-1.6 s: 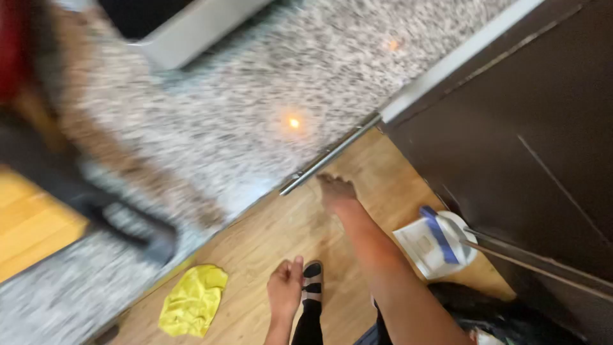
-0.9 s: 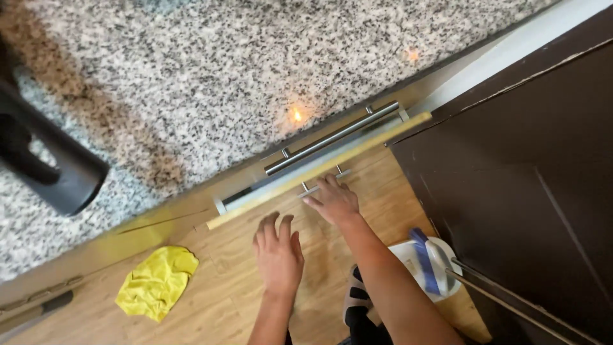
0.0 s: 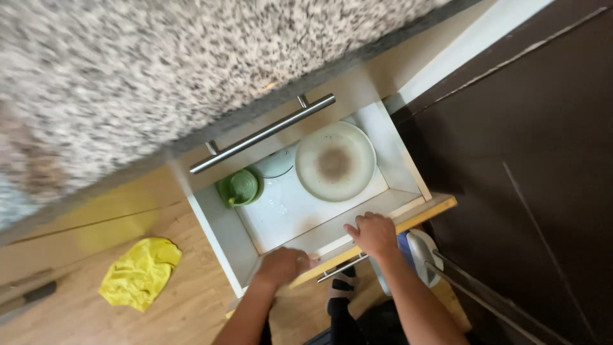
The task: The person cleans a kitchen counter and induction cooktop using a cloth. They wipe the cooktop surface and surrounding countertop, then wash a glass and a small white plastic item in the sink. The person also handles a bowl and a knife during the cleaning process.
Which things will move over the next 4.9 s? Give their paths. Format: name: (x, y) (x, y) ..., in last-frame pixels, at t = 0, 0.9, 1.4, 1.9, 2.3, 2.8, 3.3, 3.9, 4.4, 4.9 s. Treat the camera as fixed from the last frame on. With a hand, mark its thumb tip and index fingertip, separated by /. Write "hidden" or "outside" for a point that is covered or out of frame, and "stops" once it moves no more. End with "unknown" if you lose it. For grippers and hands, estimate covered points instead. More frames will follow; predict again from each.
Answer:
wooden drawer with white interior: (311, 206) (302, 225) stops
cream pan with brown stain: (334, 162) (331, 169) (340, 203) (412, 341) hidden hidden hidden hidden hidden hidden
left hand: (316, 264)/(307, 265) (319, 218)/(317, 216) (340, 245)/(358, 244) outside unknown
right hand: (348, 225)/(363, 228) (347, 240)/(359, 242) (365, 237)/(371, 222) outside/(442, 302) unknown

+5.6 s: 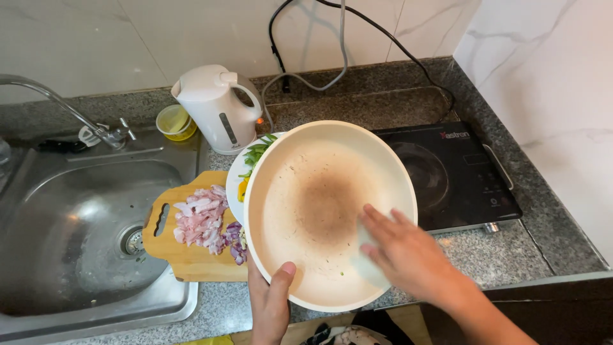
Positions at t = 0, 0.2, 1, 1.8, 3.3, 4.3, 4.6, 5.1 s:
cream pan with brown stain: (330, 216) (321, 211) (306, 215) (393, 245) hidden hidden hidden hidden
left hand: (287, 270)/(267, 230) (280, 269)/(258, 231) (273, 281)/(244, 240) (350, 335)/(327, 283) outside outside outside outside
right hand: (362, 248)/(360, 212) (364, 279)/(345, 249) (328, 318)/(325, 266) (488, 321)/(479, 300) outside unknown

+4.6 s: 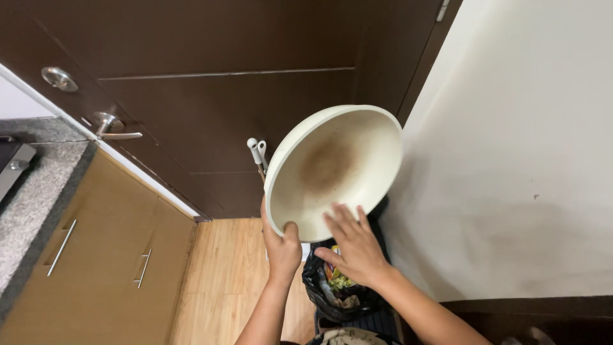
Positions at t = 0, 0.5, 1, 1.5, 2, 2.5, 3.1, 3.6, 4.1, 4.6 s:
cream pan with brown stain: (332, 172) (321, 165) (327, 172) (289, 191) (288, 201) (223, 240) (58, 299) outside outside outside
left hand: (290, 229)/(268, 191) (285, 223)/(259, 190) (281, 216)/(267, 201) (244, 227)/(244, 214) (256, 231)/(240, 216) (183, 284)/(189, 274) outside outside outside outside
right hand: (312, 252)/(326, 216) (354, 225)/(348, 214) (309, 186)/(333, 143) (295, 266)/(281, 250) (346, 233)/(342, 226) (313, 243)/(319, 244) (185, 249)/(188, 263) outside outside outside

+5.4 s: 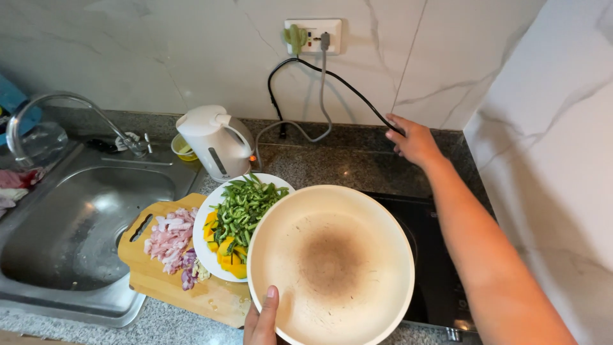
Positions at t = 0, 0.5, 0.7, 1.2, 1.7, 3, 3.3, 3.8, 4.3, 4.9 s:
cream pan with brown stain: (330, 265) (336, 267) (340, 269) (334, 263) (329, 266) (391, 225) (386, 250) (329, 260) outside outside
black power cord: (345, 83) (354, 101) (354, 104) (362, 106) (351, 109) (346, 100) stops
left hand: (270, 295)/(273, 284) (278, 288)/(282, 278) (282, 295)/(282, 280) (277, 291)/(273, 279) (273, 297)/(274, 283) (328, 227)/(323, 234) (321, 248)/(315, 248) (256, 274)/(253, 273) outside outside
right hand: (390, 136)/(389, 117) (442, 180)/(442, 180) (442, 176)/(444, 189) (446, 181)/(448, 191) (433, 186)/(435, 194) (461, 243)/(455, 232) (450, 271)/(445, 263) (411, 273)/(405, 253) (227, 333)/(234, 306) (131, 342)/(146, 323)

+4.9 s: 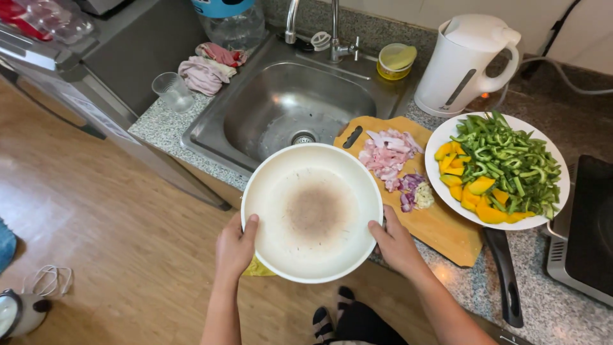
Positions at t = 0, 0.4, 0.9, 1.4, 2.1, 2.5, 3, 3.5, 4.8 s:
cream pan with brown stain: (312, 213) (316, 208) (322, 216) (322, 224) (314, 214) (316, 198) stops
red and pink patterned cloth: (220, 55) (220, 55) (220, 55) (220, 55) (204, 52) (180, 31) (280, 122) (296, 215) (607, 270)
left hand: (254, 219)/(254, 221) (260, 200)/(259, 199) (211, 116)/(212, 113) (237, 85)/(236, 80) (231, 65)/(220, 48) (191, 51)/(175, 34) (223, 131)/(243, 100) (251, 230)/(282, 188) outside
right hand: (371, 224)/(371, 212) (365, 221)/(380, 196) (267, 154)/(270, 145) (258, 135)/(261, 136) (262, 122)/(268, 137) (247, 117)/(273, 90) (326, 124)/(333, 115) (328, 227)/(336, 222) outside

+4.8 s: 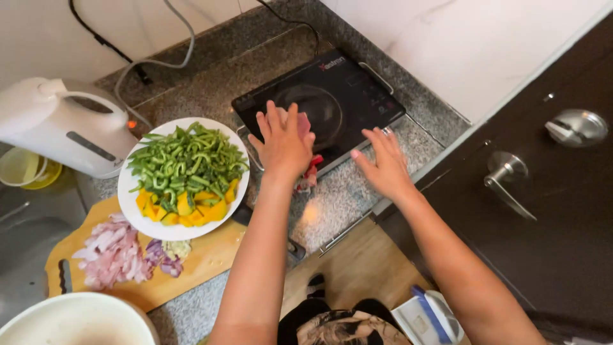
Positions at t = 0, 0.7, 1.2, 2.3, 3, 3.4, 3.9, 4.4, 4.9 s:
red and pink patterned cloth: (302, 153) (317, 93) (288, 101) (364, 46) (340, 70) (292, 114) (384, 90) (318, 188) (320, 182)
black induction cooktop: (321, 113) (321, 113) (321, 113) (321, 113) (321, 113) (321, 113) (321, 113) (321, 113) (315, 99)
left hand: (311, 137)/(292, 108) (332, 83)/(310, 72) (299, 93)/(272, 81) (382, 50)/(365, 31) (352, 70)/(337, 51) (304, 107)/(275, 97) (395, 103)/(393, 91) (332, 184)/(303, 185) (332, 177)/(304, 175)
right hand: (355, 154)/(364, 132) (378, 86)/(377, 75) (382, 75)/(380, 71) (385, 69)/(385, 57) (384, 69)/(383, 63) (384, 67)/(383, 64) (382, 70)/(380, 66) (400, 81)/(385, 103) (374, 94)/(365, 104)

